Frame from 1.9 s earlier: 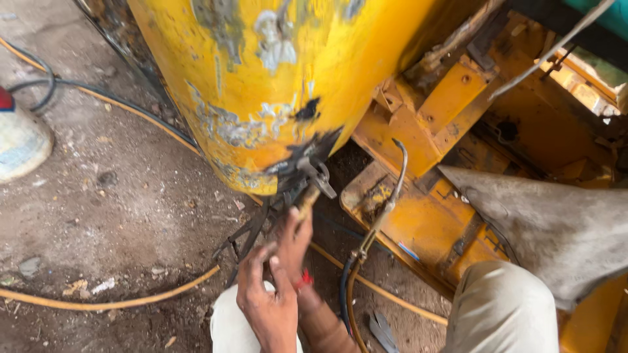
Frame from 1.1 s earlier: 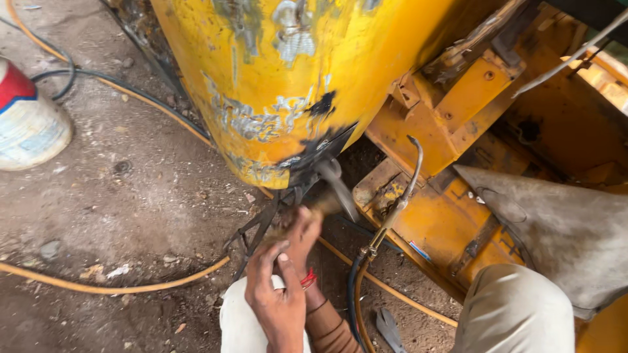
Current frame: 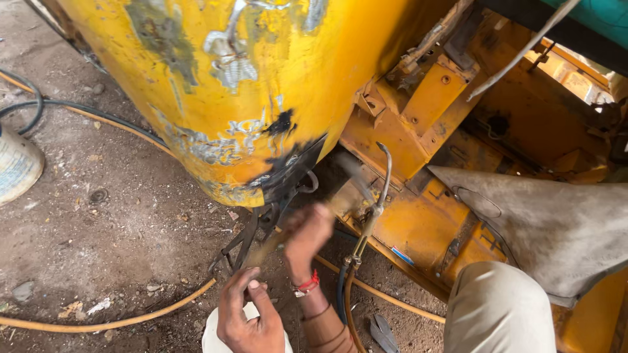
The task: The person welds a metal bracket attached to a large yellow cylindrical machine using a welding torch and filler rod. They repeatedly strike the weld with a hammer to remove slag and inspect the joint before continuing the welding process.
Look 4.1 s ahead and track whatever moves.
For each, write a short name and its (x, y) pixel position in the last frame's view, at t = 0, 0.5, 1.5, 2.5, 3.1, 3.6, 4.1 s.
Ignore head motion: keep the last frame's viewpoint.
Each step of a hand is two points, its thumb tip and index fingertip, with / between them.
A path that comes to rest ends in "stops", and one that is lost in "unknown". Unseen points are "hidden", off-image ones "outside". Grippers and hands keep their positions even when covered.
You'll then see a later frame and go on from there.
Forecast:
wooden-handled hammer: (326, 208) (321, 187) (306, 204) (286, 216) (285, 249) (273, 268) (273, 268)
brass gas welding torch with hoses: (374, 216) (374, 216) (374, 216) (374, 216) (374, 216) (374, 216) (352, 229)
left hand: (253, 280)/(254, 267) (255, 281)/(255, 269) (250, 284)/(248, 271) (250, 288)/(248, 276) (234, 268)/(233, 257) (231, 262)/(234, 250) (303, 240)/(306, 234)
right hand: (317, 208)/(303, 215) (316, 192)/(307, 203) (295, 218)/(294, 220) (278, 230)/(278, 231) (280, 257)/(286, 258) (335, 239)/(354, 234) (324, 242)/(359, 224)

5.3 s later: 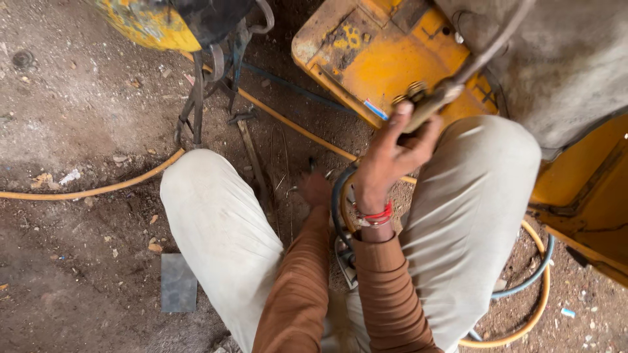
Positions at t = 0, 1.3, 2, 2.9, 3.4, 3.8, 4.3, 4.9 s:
brass gas welding torch with hoses: (444, 94) (268, 185) (363, 238) (332, 239) (191, 254) (185, 258) hidden (440, 168)
steel spark lighter with red grip: hidden (220, 152) (293, 164) (222, 185) (92, 187) (108, 184) (236, 146) (385, 89)
left hand: (328, 181)/(318, 177) (237, 159)/(224, 143) (313, 159)/(310, 166) (232, 192)/(234, 184) outside/(57, 233) (25, 260)/(70, 238) (249, 174)/(262, 182) (294, 158)/(289, 150)
right hand: (405, 105)/(407, 112) (294, 152)/(309, 172) (372, 141)/(365, 170) (345, 168)/(363, 166) (269, 196)/(287, 213) (267, 195)/(286, 212) (324, 169)/(339, 174) (392, 142)/(410, 138)

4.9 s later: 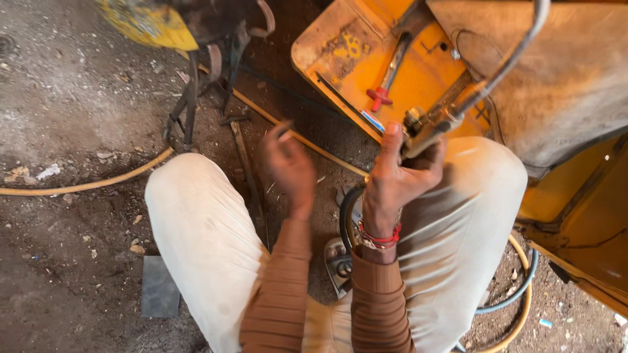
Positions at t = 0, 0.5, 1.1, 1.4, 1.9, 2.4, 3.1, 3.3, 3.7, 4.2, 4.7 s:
brass gas welding torch with hoses: (446, 121) (441, 119) (435, 116) (437, 113) (442, 108) (435, 114) (412, 109) (408, 114) (409, 126) (359, 106) (304, 75)
thin metal filler rod: hidden (263, 163) (263, 163) (263, 163) (263, 163) (272, 162) (279, 174) (266, 160) (269, 196) (195, 167) hidden
left hand: (300, 139)/(295, 131) (296, 194)/(264, 183) (277, 202)/(250, 196) (273, 200)/(254, 191) (277, 193)/(269, 192) (293, 171)/(281, 171) (285, 176)/(283, 184) (281, 162)/(277, 160) (287, 184)/(285, 180) (122, 196)/(93, 171) (63, 88)/(83, 76)
right hand: (397, 123)/(414, 121) (397, 119)/(412, 120) (401, 121)/(413, 122) (404, 120)/(414, 124) (409, 118)/(419, 122) (402, 118)/(411, 124) (378, 120)/(390, 125) (376, 128)/(383, 132) (371, 141)/(378, 143) (334, 124)/(343, 121) (276, 95)/(287, 104)

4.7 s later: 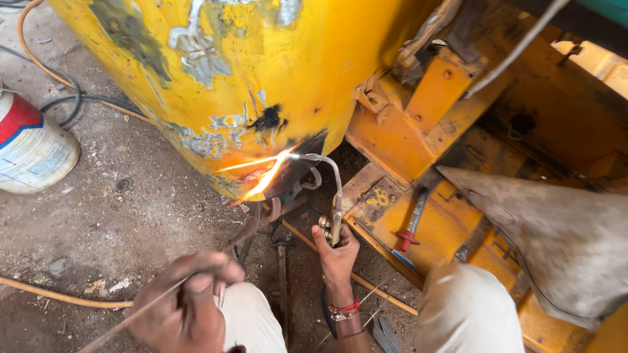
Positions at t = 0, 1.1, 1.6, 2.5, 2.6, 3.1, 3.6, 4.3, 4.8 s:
thin metal filler rod: (162, 297) (226, 240) (230, 236) (229, 238) (230, 238) (232, 237) (236, 237) (236, 237) (240, 235)
left hand: (208, 263)/(218, 254) (237, 217)/(215, 234) (238, 216)/(220, 232) (238, 219)/(219, 235) (239, 217)/(220, 235) (242, 216)/(223, 233) (245, 218)/(229, 234) (243, 220)/(227, 236) (246, 218)/(232, 233)

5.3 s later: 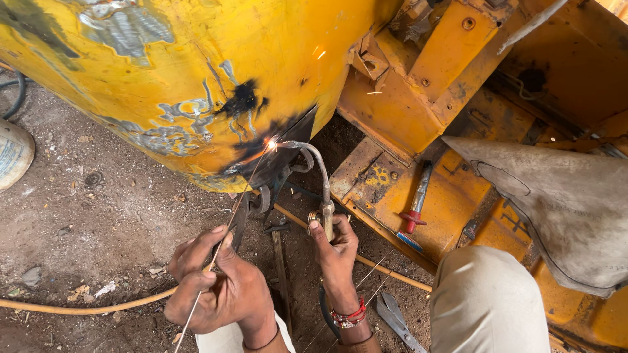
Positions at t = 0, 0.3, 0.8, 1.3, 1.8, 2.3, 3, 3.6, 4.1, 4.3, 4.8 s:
thin metal filler rod: (217, 253) (217, 256) (217, 258) (223, 256) (227, 255) (226, 256) (225, 256) (226, 257) (229, 256) stops
left hand: (219, 242)/(201, 269) (222, 238)/(203, 263) (225, 235)/(206, 260) (232, 232)/(214, 258) (233, 233)/(217, 260) (232, 233)/(217, 261) (231, 235)/(216, 263) (234, 234)/(217, 263) (236, 231)/(219, 262) (237, 231)/(221, 263) (237, 231)/(225, 260)

